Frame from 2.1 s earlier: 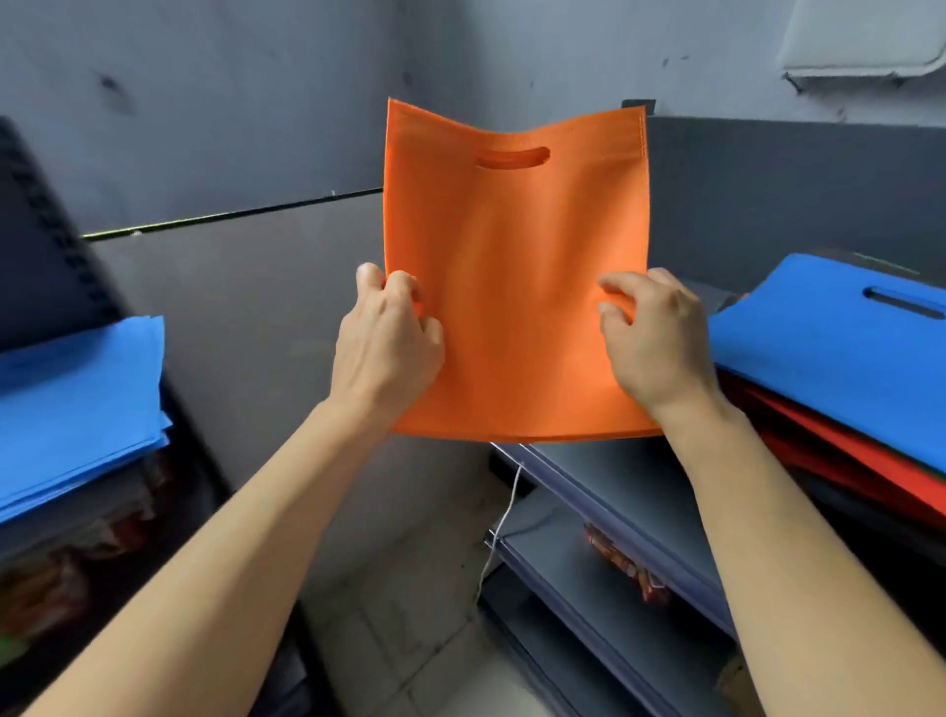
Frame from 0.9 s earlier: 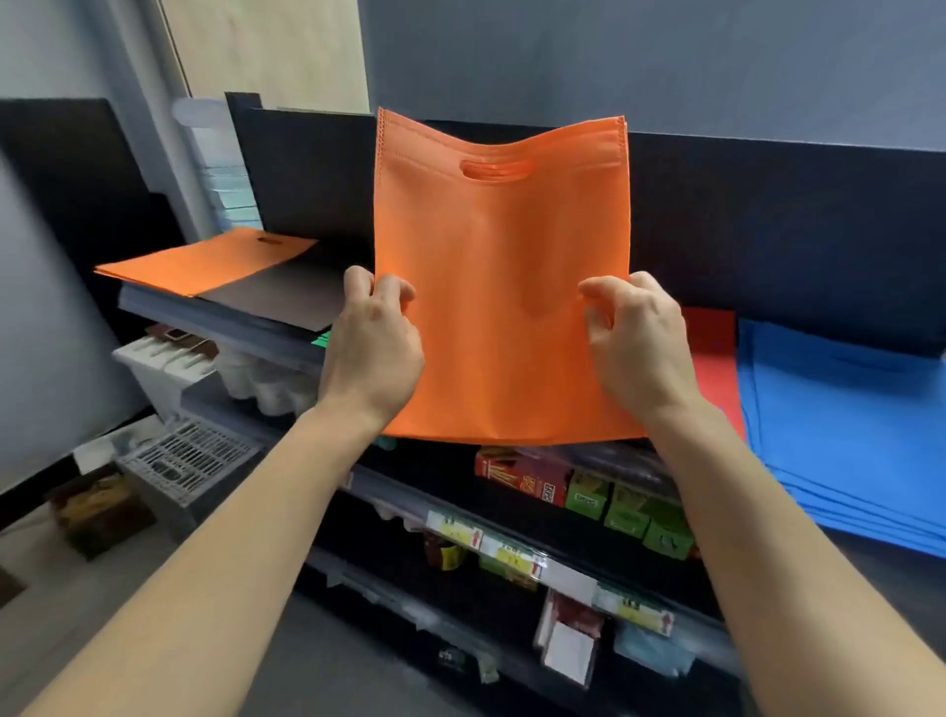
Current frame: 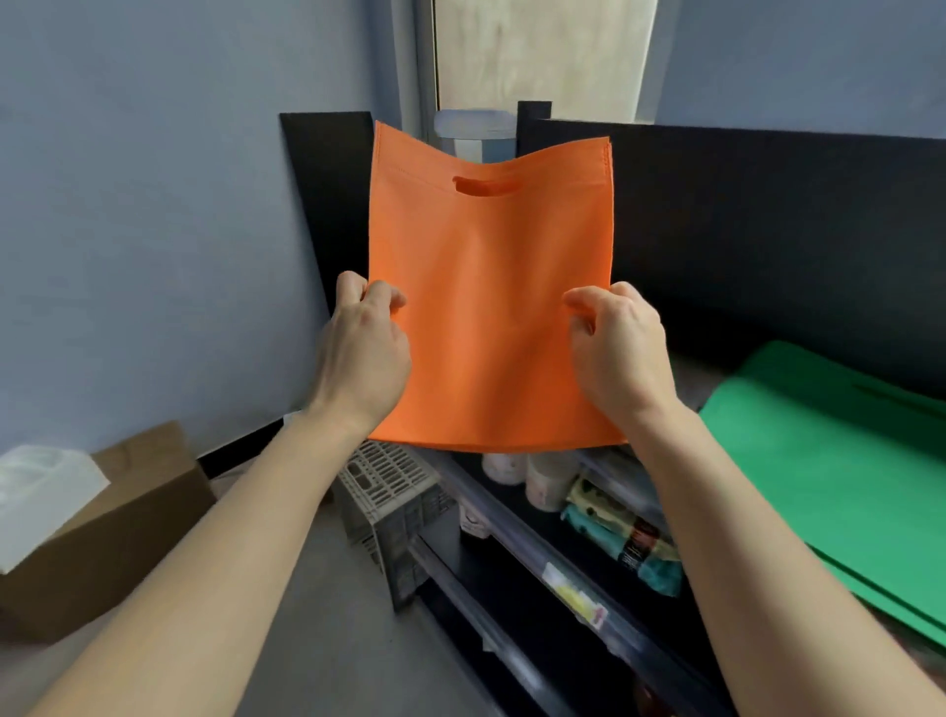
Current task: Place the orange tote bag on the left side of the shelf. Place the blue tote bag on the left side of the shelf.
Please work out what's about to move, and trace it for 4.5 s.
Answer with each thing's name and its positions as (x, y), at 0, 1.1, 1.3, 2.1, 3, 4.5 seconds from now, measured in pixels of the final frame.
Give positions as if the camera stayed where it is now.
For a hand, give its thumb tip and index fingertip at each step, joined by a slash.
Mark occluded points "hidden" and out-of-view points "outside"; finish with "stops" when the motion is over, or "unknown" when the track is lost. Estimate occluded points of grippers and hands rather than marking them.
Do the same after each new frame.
orange tote bags: (492, 303) (457, 247) (449, 273) (455, 285) hidden hidden
left hand: (383, 310)/(395, 287) (406, 234)/(418, 225) (409, 252)/(424, 245) (440, 257)/(451, 243) unknown
right hand: (579, 309)/(564, 287) (499, 244)/(513, 233) (494, 271)/(504, 266) (495, 278)/(505, 282) unknown

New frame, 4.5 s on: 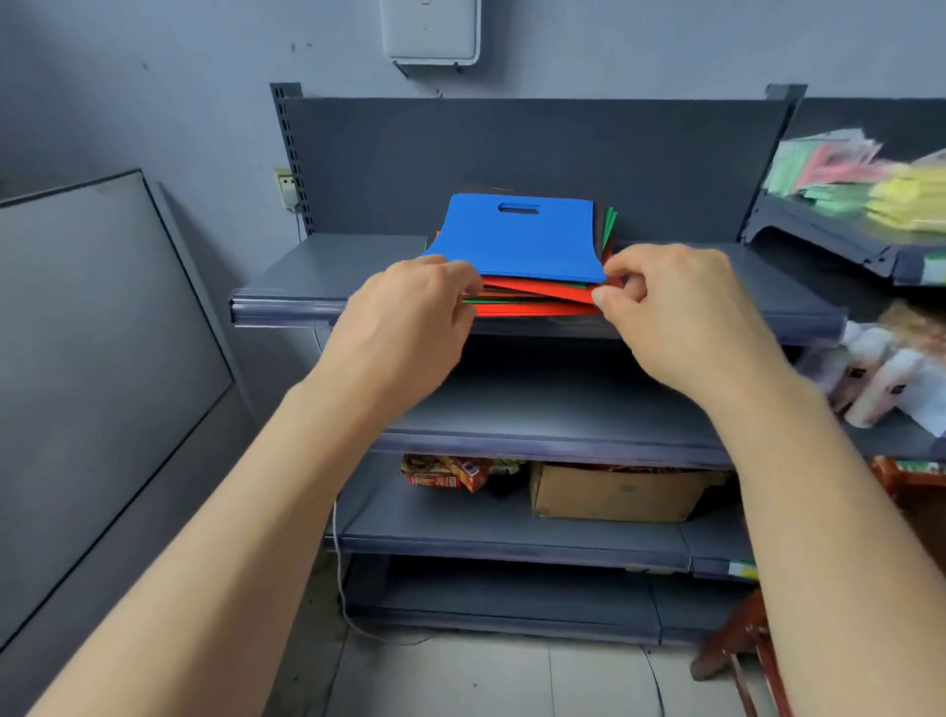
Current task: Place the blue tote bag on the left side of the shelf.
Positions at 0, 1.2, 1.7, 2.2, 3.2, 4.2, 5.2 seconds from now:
blue tote bags: (519, 237) (512, 242) (511, 243) (522, 243) (518, 241) (445, 232) outside
left hand: (461, 292)/(474, 284) (450, 246)/(427, 252) (448, 251)/(444, 236) (448, 239)/(474, 229) (441, 245)/(462, 221) (363, 224)/(375, 207) outside
right hand: (595, 283)/(604, 264) (546, 247)/(579, 253) (542, 253)/(569, 255) (542, 253)/(568, 251) (542, 253)/(566, 253) (502, 220)/(497, 210) outside

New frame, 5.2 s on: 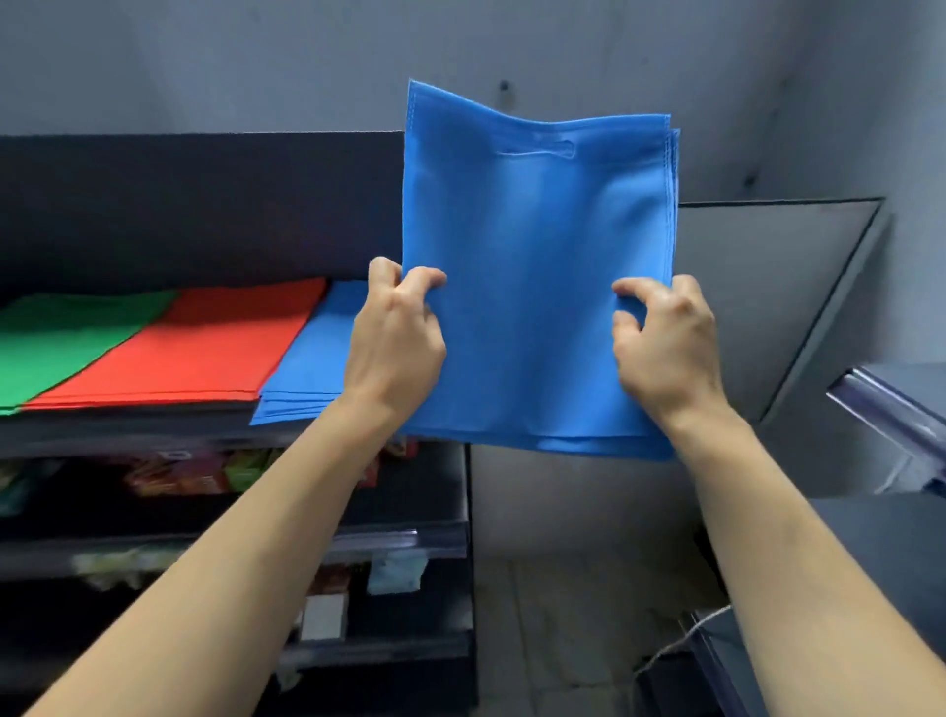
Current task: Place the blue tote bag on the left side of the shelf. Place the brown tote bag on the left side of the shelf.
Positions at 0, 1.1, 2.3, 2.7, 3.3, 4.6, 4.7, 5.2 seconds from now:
blue tote bags: (538, 281) (317, 321) hidden hidden hidden hidden hidden hidden
left hand: (412, 301)/(434, 266) (308, 344)/(306, 329) outside outside outside outside outside outside
right hand: (624, 307)/(616, 276) (462, 317)/(466, 304) unknown

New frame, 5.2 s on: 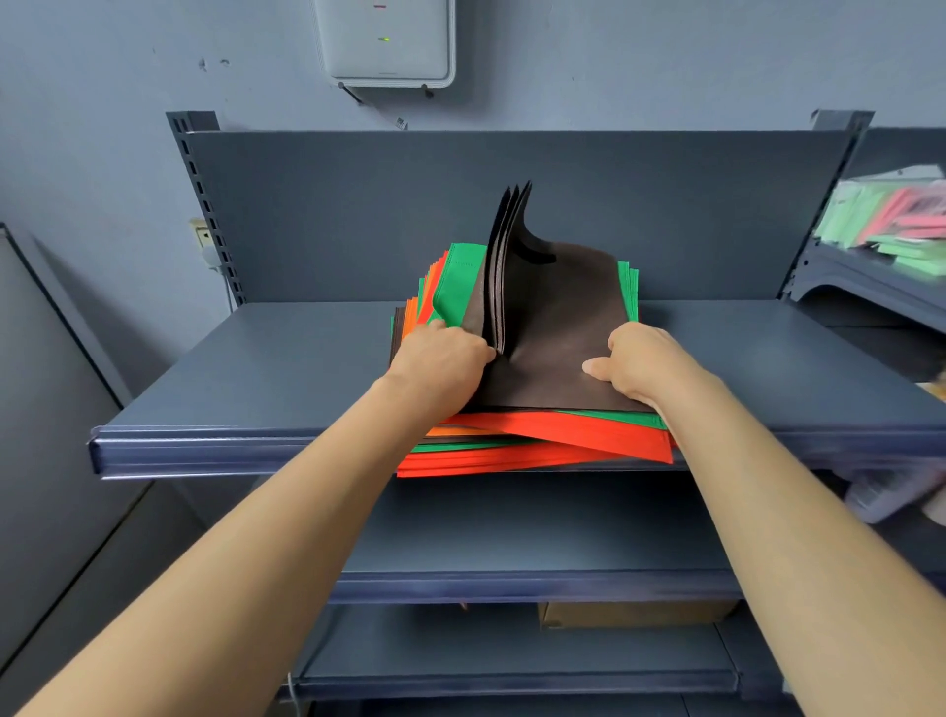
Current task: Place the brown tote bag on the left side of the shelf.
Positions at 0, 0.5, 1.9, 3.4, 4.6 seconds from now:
brown tote bags: (553, 325) (515, 326) outside hidden hidden
left hand: (470, 338)/(498, 335) (420, 325)/(433, 307) unknown
right hand: (583, 356)/(610, 353) (577, 340)/(609, 340) outside unknown

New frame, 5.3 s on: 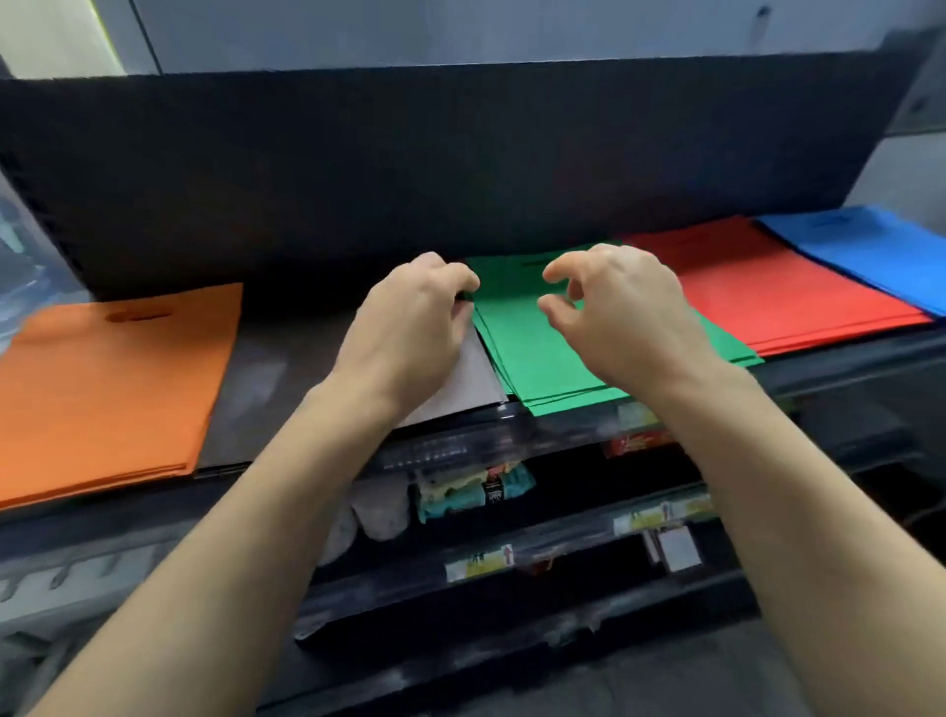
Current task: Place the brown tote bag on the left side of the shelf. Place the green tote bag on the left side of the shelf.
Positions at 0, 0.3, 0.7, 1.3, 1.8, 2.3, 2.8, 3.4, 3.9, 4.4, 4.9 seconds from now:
left hand: (469, 293)/(476, 271) (862, 259)/(881, 237) outside outside outside outside outside outside outside outside outside
right hand: (544, 280)/(549, 265) (914, 273)/(911, 245) outside outside outside outside outside outside outside outside outside

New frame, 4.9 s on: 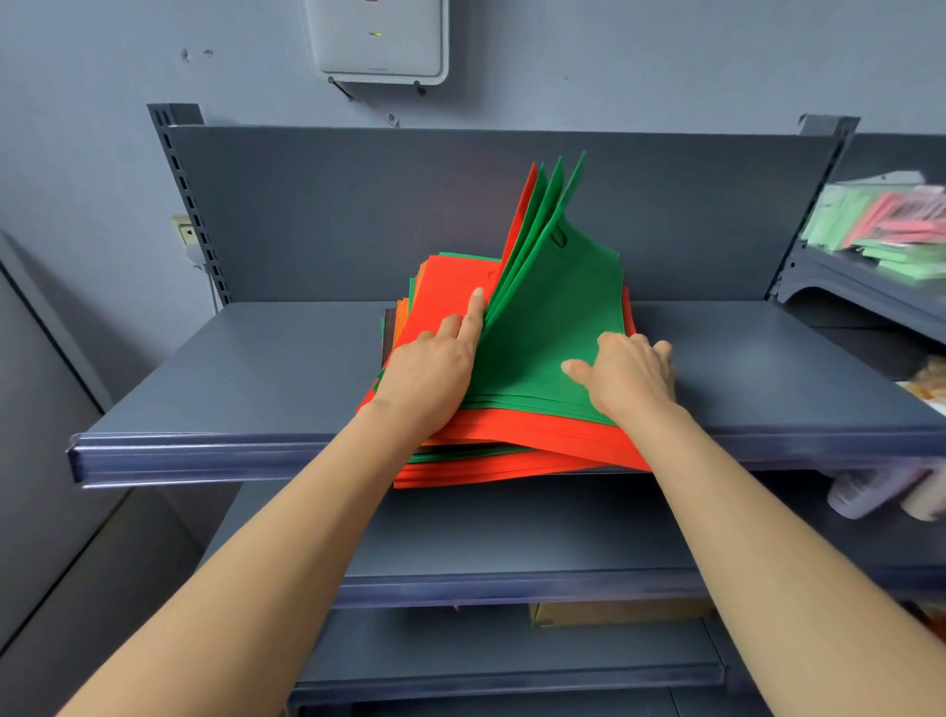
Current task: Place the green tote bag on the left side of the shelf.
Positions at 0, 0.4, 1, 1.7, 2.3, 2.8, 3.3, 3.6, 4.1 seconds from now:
green tote bags: (550, 319) (549, 320) (546, 319) (543, 316) (500, 306) (447, 334) (304, 271) (96, 290) hidden
left hand: (442, 349)/(473, 277) (439, 349)/(474, 284) (430, 353)/(468, 302) (433, 353)/(464, 313) (393, 324)/(396, 248) (336, 346)/(348, 303) (157, 313)/(177, 256) outside unknown
right hand: (568, 352)/(603, 356) (568, 353)/(604, 357) (569, 354)/(602, 359) (570, 353)/(604, 357) (571, 342)/(608, 360) (518, 337)/(549, 330) (417, 276)/(389, 247) (289, 307)/(242, 262) unknown

